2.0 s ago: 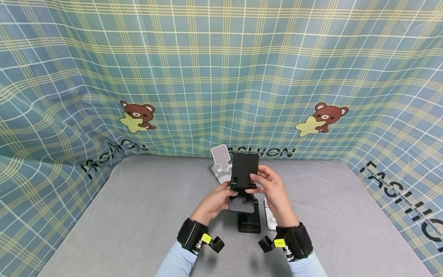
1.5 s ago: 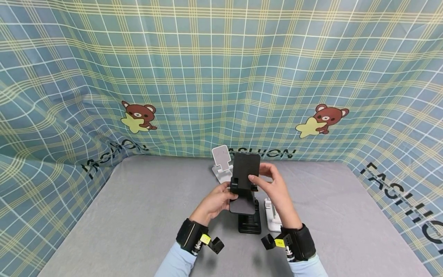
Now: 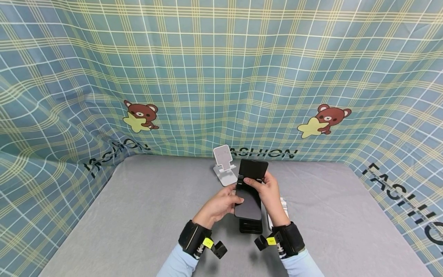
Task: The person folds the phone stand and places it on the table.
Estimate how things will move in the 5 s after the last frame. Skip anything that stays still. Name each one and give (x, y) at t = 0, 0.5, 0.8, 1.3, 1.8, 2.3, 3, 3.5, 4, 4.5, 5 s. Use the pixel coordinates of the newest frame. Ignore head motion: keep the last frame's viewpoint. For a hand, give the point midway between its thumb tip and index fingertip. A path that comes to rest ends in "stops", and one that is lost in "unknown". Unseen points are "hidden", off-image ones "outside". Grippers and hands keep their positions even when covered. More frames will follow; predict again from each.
black folding phone stand: (250, 189) (249, 189) (250, 191) (249, 193) (246, 196) (239, 193) (235, 189) (237, 188) (238, 187) (237, 188) (233, 193)
left hand: (246, 194) (244, 195) (247, 199) (246, 198) (244, 195) (236, 190) (232, 185) (232, 184) (231, 180) (231, 184) (227, 191)
right hand: (248, 176) (255, 165) (253, 166) (252, 173) (248, 180) (236, 197) (245, 176) (247, 180) (249, 180) (247, 182) (241, 190)

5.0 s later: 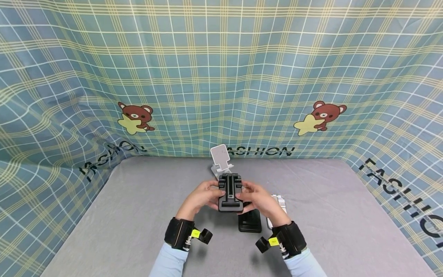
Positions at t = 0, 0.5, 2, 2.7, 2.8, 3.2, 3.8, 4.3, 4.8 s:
black folding phone stand: (230, 192) (223, 211) (223, 215) (224, 219) stops
white folding phone stand: (221, 162) (221, 162) (221, 162) (221, 162) (221, 162) (221, 162) (222, 166) (224, 165) (236, 182)
left hand: (224, 191) (217, 204) (215, 206) (212, 194) (212, 187) (212, 163) (218, 161) (219, 159) (229, 173)
right hand: (238, 190) (229, 202) (229, 208) (229, 201) (231, 190) (232, 160) (224, 157) (228, 155) (239, 171)

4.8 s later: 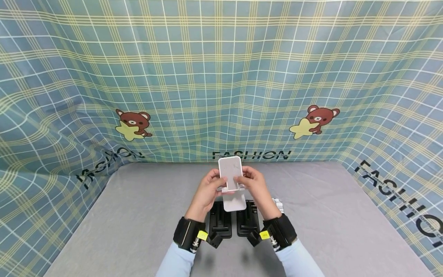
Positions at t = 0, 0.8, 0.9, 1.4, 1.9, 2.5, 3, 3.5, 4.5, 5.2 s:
white folding phone stand: (232, 184) (241, 187) (241, 187) (241, 187) (241, 188) (241, 189) (245, 194) (243, 195) (240, 199) (229, 191)
left hand: (226, 177) (223, 184) (224, 183) (236, 196) (235, 197) (237, 199) (241, 202) (238, 202) (235, 202) (225, 190)
right hand: (236, 175) (246, 179) (246, 178) (246, 178) (247, 174) (239, 183) (243, 179) (243, 178) (239, 184) (224, 199)

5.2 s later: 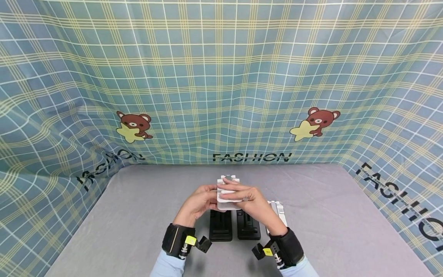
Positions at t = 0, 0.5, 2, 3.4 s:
white folding phone stand: (229, 193) (228, 191) (218, 198) (191, 220)
left hand: (226, 192) (223, 191) (212, 196) (180, 222)
right hand: (225, 201) (241, 178) (226, 193) (191, 231)

